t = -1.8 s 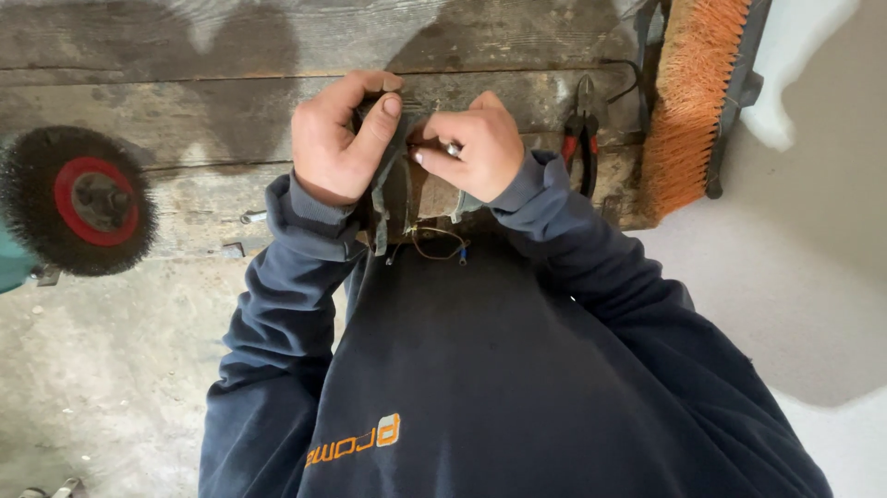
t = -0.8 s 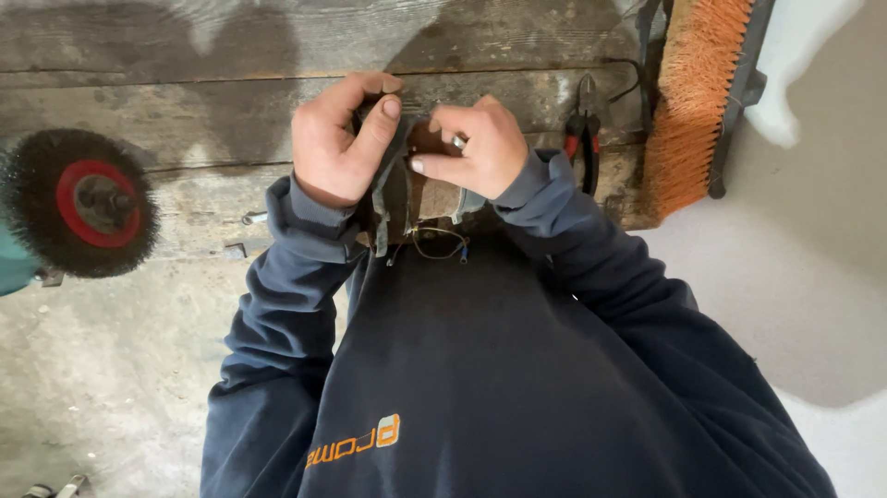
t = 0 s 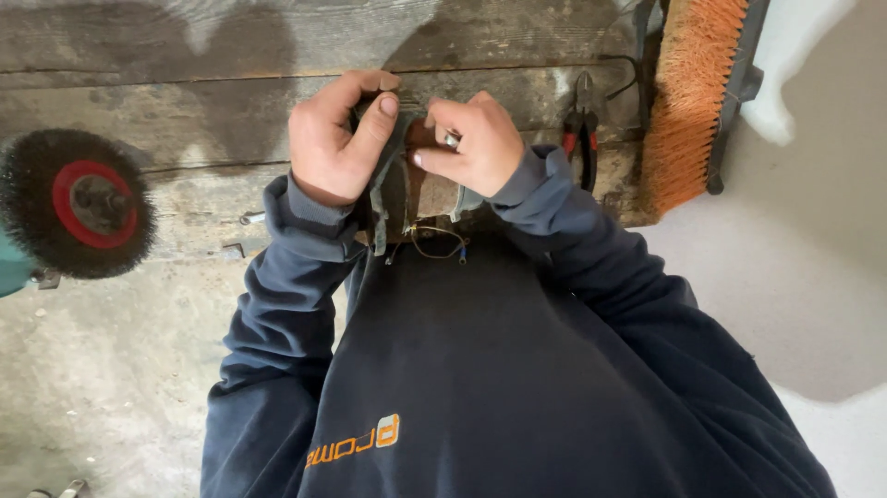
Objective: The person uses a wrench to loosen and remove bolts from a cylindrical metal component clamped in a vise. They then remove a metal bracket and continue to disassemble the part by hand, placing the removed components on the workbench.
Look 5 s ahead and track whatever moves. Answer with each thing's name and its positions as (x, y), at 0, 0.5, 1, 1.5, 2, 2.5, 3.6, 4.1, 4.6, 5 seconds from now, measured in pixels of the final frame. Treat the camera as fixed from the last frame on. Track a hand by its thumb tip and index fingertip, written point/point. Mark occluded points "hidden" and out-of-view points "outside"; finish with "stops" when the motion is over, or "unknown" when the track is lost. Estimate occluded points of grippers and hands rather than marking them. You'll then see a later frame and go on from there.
rusty cylindrical motor body: (437, 190) (435, 187) (436, 189) (436, 191) (436, 191) (438, 192) (455, 161) (457, 160) (459, 177) (449, 184)
round gray pump housing with bracket: (385, 172) (385, 172) (386, 172) (386, 173) (387, 172) (387, 173) (392, 173) (392, 180) (394, 190) (382, 199)
small combination wrench: (449, 140) (448, 144) (447, 149) (448, 152) (447, 150) (454, 150) (587, 165) (530, 95) (522, 100) (510, 100)
left hand: (388, 97)/(387, 79) (389, 98)/(390, 79) (388, 98)/(389, 80) (390, 99)/(388, 79) (389, 100)/(390, 78) (389, 100)/(390, 81) (392, 99)/(398, 85) (417, 110)/(410, 80) (456, 267)/(440, 214) (455, 292)/(441, 239)
right hand: (416, 157)/(443, 140) (417, 150)/(424, 144) (414, 155)/(419, 148) (416, 156)/(426, 147) (415, 154)/(418, 144) (421, 156)/(429, 148) (572, 153)/(577, 147) (514, 87)/(523, 75) (500, 111)/(516, 72) (507, 128)/(520, 96)

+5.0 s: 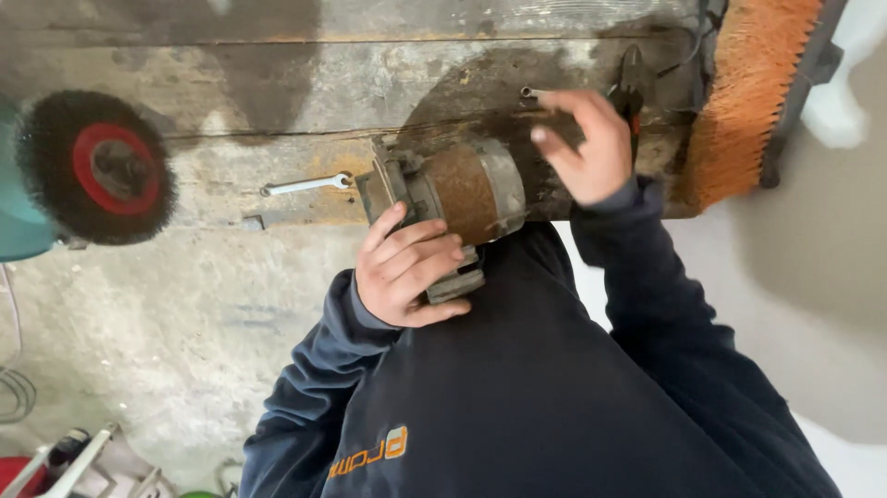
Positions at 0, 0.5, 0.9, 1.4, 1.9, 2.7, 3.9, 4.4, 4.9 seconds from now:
rusty cylindrical motor body: (468, 194) (463, 197) (471, 201) (459, 220) (443, 234) (427, 240) (374, 271) (386, 271) (392, 256)
round gray pump housing with bracket: (399, 208) (392, 232) (400, 233) (397, 239) (391, 258) (353, 330) (218, 193) (214, 90) (235, 76)
left hand: (470, 303)/(457, 251) (393, 290)/(344, 175) (406, 280)/(359, 183) (399, 288)/(358, 190) (409, 303)/(346, 222) (387, 366)/(312, 295) (125, 200)/(152, 143) (157, 78)/(205, 35) (166, 128)/(199, 94)
right hand: (533, 130)/(548, 97) (766, 205)/(680, 127) (664, 262)/(573, 193) (466, 274)/(452, 176) (477, 283)/(413, 204) (468, 274)/(396, 226) (417, 295)/(382, 245) (427, 307)/(397, 243) (438, 293)/(407, 228)

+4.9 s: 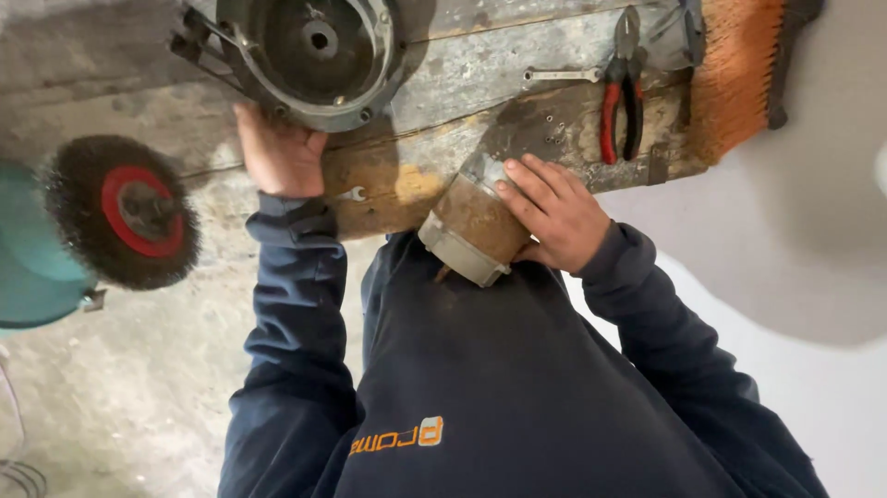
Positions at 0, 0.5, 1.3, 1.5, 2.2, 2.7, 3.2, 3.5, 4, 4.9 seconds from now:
rusty cylindrical motor body: (478, 221) (481, 216) (502, 213) (496, 206) (475, 195) (473, 199) (472, 188) (459, 192) (458, 193) (502, 204)
round gray pump housing with bracket: (313, 44) (344, 39) stops
small combination wrench: (563, 75) (563, 75) (563, 75) (563, 75) (563, 75) (563, 75) (551, 99) (543, 85) (544, 92) (603, 243)
left hand: (239, 108)/(263, 76) (283, 140)/(239, 116) (448, 243)/(445, 203) (444, 238)/(438, 204) (410, 199)/(411, 176) (419, 175)/(428, 153) (471, 195)/(417, 140) (459, 196)/(405, 150) (456, 191)/(406, 149) (464, 310)/(448, 250)
right hand: (524, 258)/(498, 186) (528, 252)/(507, 189) (571, 225)/(568, 169) (544, 221)/(551, 169) (526, 221)/(532, 178) (568, 187)/(564, 171) (570, 90)/(580, 82) (562, 84)/(574, 76) (565, 86)/(576, 75) (649, 222)/(627, 227)

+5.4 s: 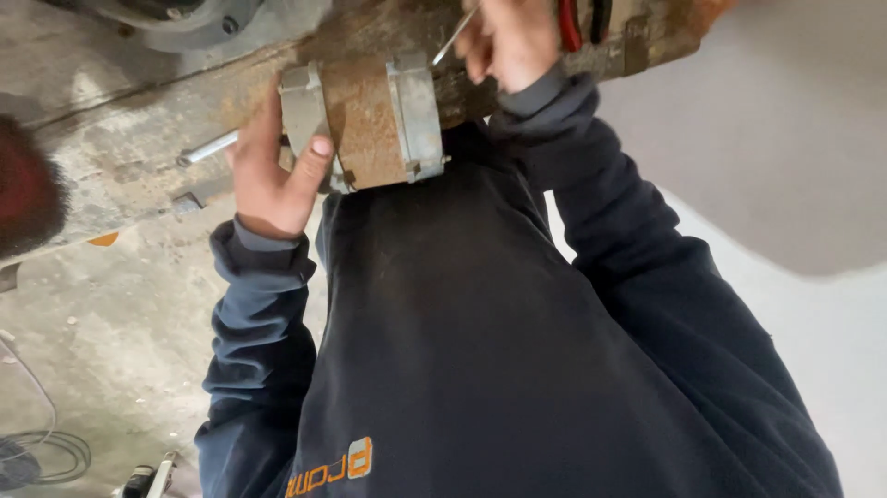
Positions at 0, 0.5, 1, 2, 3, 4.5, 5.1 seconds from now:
rusty cylindrical motor body: (364, 122) (331, 133) (339, 136) (335, 137) (343, 139) stops
small combination wrench: (459, 30) (475, 63) (424, 38) (417, 67) (439, 141) (478, 114) (437, 69)
left hand: (319, 142)/(268, 81) (289, 151)/(239, 88) (330, 152)/(246, 88) (310, 145)/(242, 86) (318, 146)/(252, 81) stops
right hand: outside/(476, 30) (480, 25)/(469, 57) outside/(422, 38) (419, 44)/(407, 59) (447, 157)/(435, 148) (470, 118)/(461, 118) (446, 34)/(432, 70)

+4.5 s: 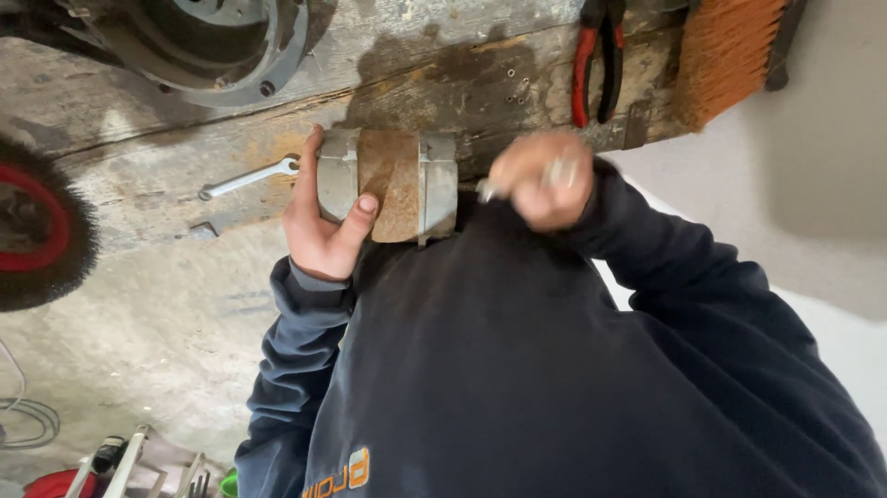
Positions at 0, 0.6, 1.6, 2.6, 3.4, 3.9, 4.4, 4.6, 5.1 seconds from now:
small combination wrench: (524, 181) (477, 122) (509, 105) (489, 117) (490, 194) (476, 204) (472, 184) (490, 167) (509, 160)
left hand: (375, 198)/(313, 131) (374, 195)/(315, 130) (373, 196)/(316, 128) (375, 198)/(319, 131) (375, 198)/(319, 130) (376, 197)/(322, 128) (377, 199)/(323, 126) (379, 202)/(327, 126) (381, 207)/(332, 130)
right hand: (516, 184)/(505, 181) (489, 93)/(471, 122) (538, 69)/(518, 88) (495, 88)/(482, 119) (487, 195)/(480, 192) (495, 220)/(467, 216) (489, 223)/(470, 208) (514, 178)/(513, 141) (529, 173)/(516, 177)

